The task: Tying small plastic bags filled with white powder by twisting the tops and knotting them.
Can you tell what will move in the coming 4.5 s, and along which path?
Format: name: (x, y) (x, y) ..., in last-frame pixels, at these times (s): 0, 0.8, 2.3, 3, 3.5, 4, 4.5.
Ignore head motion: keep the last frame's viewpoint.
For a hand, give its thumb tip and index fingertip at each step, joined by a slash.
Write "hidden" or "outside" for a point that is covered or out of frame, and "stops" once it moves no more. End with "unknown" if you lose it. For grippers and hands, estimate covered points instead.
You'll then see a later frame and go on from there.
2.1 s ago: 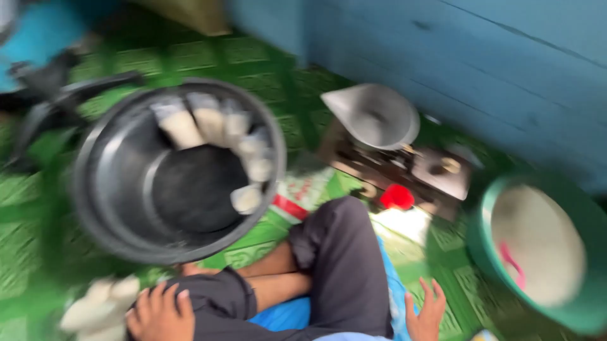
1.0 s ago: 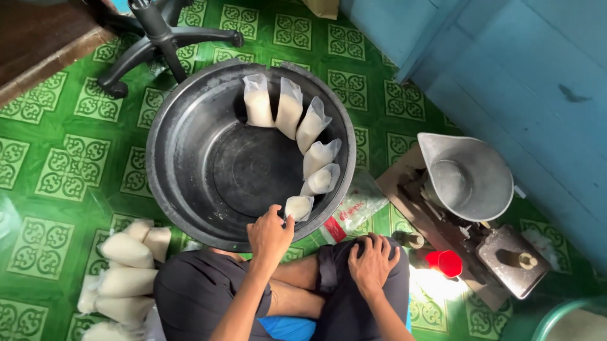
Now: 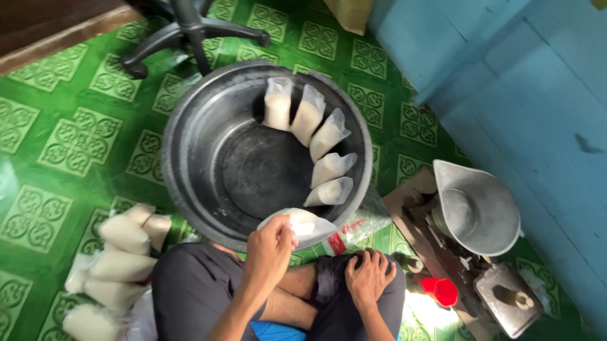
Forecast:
small plastic bag of white powder: (303, 227) outside outside (134, 325) outside outside outside
left hand: (285, 228)/(296, 226) outside/(260, 335) outside/(112, 305) (171, 334)/(171, 287) outside/(175, 317) outside outside
right hand: (356, 258)/(358, 256) outside/(298, 330) (135, 313)/(144, 307) (154, 296)/(171, 293) outside/(141, 292) outside/(189, 327) outside

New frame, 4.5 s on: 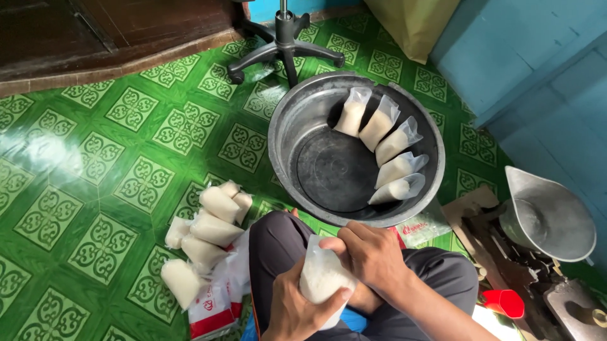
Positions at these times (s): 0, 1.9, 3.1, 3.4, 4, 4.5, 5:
small plastic bag of white powder: (324, 277) (393, 291) outside (326, 319) (300, 306) (297, 294) (289, 302)
left hand: (349, 289)/(327, 268) (412, 317)/(384, 287) outside/(354, 302) outside/(315, 305) (316, 318)/(292, 287) (311, 300)/(291, 280) (308, 305)/(294, 284)

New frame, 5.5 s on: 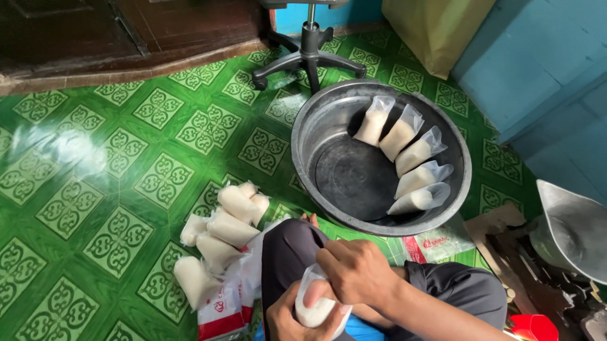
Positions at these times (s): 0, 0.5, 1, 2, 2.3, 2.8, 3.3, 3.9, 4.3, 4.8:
small plastic bag of white powder: (318, 303) (331, 305) (327, 293) (293, 251) (292, 247) (294, 244) (295, 242) (303, 244) (303, 244) (304, 251)
left hand: (343, 305)/(310, 283) (351, 308)/(332, 292) (342, 296)/(328, 289) (279, 238)/(282, 244) (276, 239)/(281, 238) (274, 238)/(282, 228) (275, 235)/(281, 224) (300, 235)/(304, 221) (302, 254)/(303, 222) (300, 267)/(286, 238)
right hand: (308, 288)/(335, 269) (328, 267)/(347, 259) (325, 261)/(344, 250) (285, 232)/(305, 234) (308, 220)/(296, 221) (315, 227)/(310, 225) (318, 225)/(313, 223) (322, 217)/(315, 220) (318, 223)/(313, 226) (311, 232)/(305, 232)

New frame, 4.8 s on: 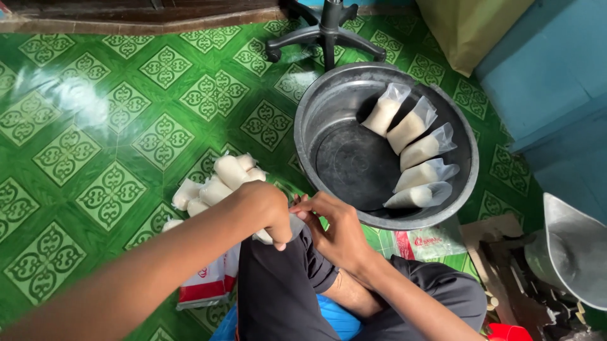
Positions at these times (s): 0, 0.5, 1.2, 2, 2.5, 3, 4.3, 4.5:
small plastic bag of white powder: (289, 228) (286, 228) (291, 227) (299, 232) (313, 228) (308, 229) (286, 238) (287, 237)
left hand: (283, 244)/(275, 214) (279, 234)/(268, 219) (274, 252)/(274, 210) (284, 226)/(297, 191) (299, 215)/(300, 186) (279, 234)/(306, 202) (286, 203)/(280, 214) (284, 202)/(277, 217)
right hand: (297, 209)/(291, 209) (296, 210)/(290, 210) (303, 210)/(295, 210) (299, 218)/(290, 221) (305, 220)/(294, 223) (281, 254)/(279, 200) (302, 219)/(300, 204) (303, 218)/(302, 211)

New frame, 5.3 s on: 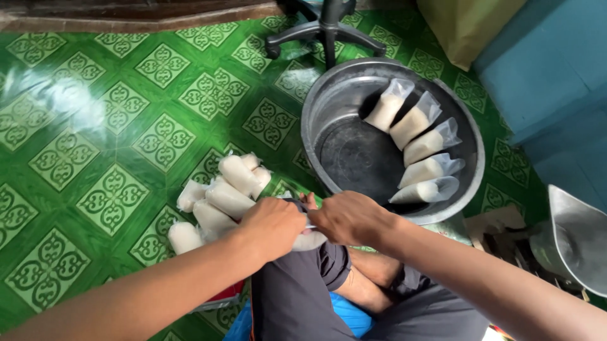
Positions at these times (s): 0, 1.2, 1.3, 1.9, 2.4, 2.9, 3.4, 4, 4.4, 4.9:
small plastic bag of white powder: (309, 239) (312, 238) (312, 245) (325, 263) (336, 266) (332, 269) (329, 269) (356, 249) (386, 245) (431, 269)
left hand: (291, 224)/(290, 237) (290, 242)/(287, 250) (295, 243)/(286, 245) (325, 251)/(303, 267) (336, 255)/(322, 286) (328, 258)/(327, 291) (328, 259)/(323, 289) (347, 241)/(341, 268) (380, 234)/(375, 268) (449, 280)/(439, 284)
right hand: (314, 223)/(325, 223) (330, 232)/(348, 240) (317, 239)/(348, 241) (329, 258)/(362, 247) (342, 257)/(373, 268) (339, 253)/(364, 277) (343, 259)/(354, 285) (361, 260)/(358, 273) (377, 267)/(379, 268) unknown

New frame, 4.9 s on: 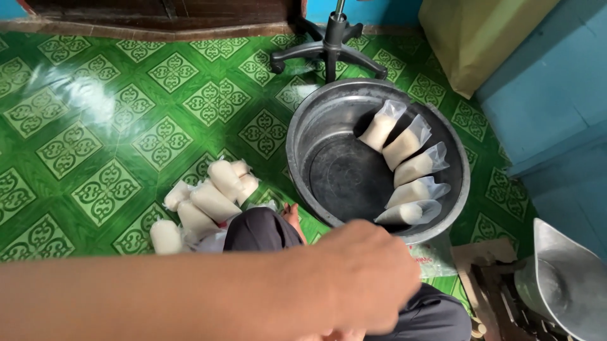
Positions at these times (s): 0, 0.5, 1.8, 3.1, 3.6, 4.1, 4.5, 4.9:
small plastic bag of white powder: (371, 285) (423, 329) (311, 267) (274, 238) (310, 210) (375, 310) (296, 259) (288, 257)
left hand: (378, 295)/(374, 299) outside/(372, 340) (300, 257)/(279, 268) (272, 228)/(254, 241) (301, 231)/(298, 231) (310, 318)/(305, 311) (289, 264)/(283, 265) (278, 241)/(278, 242)

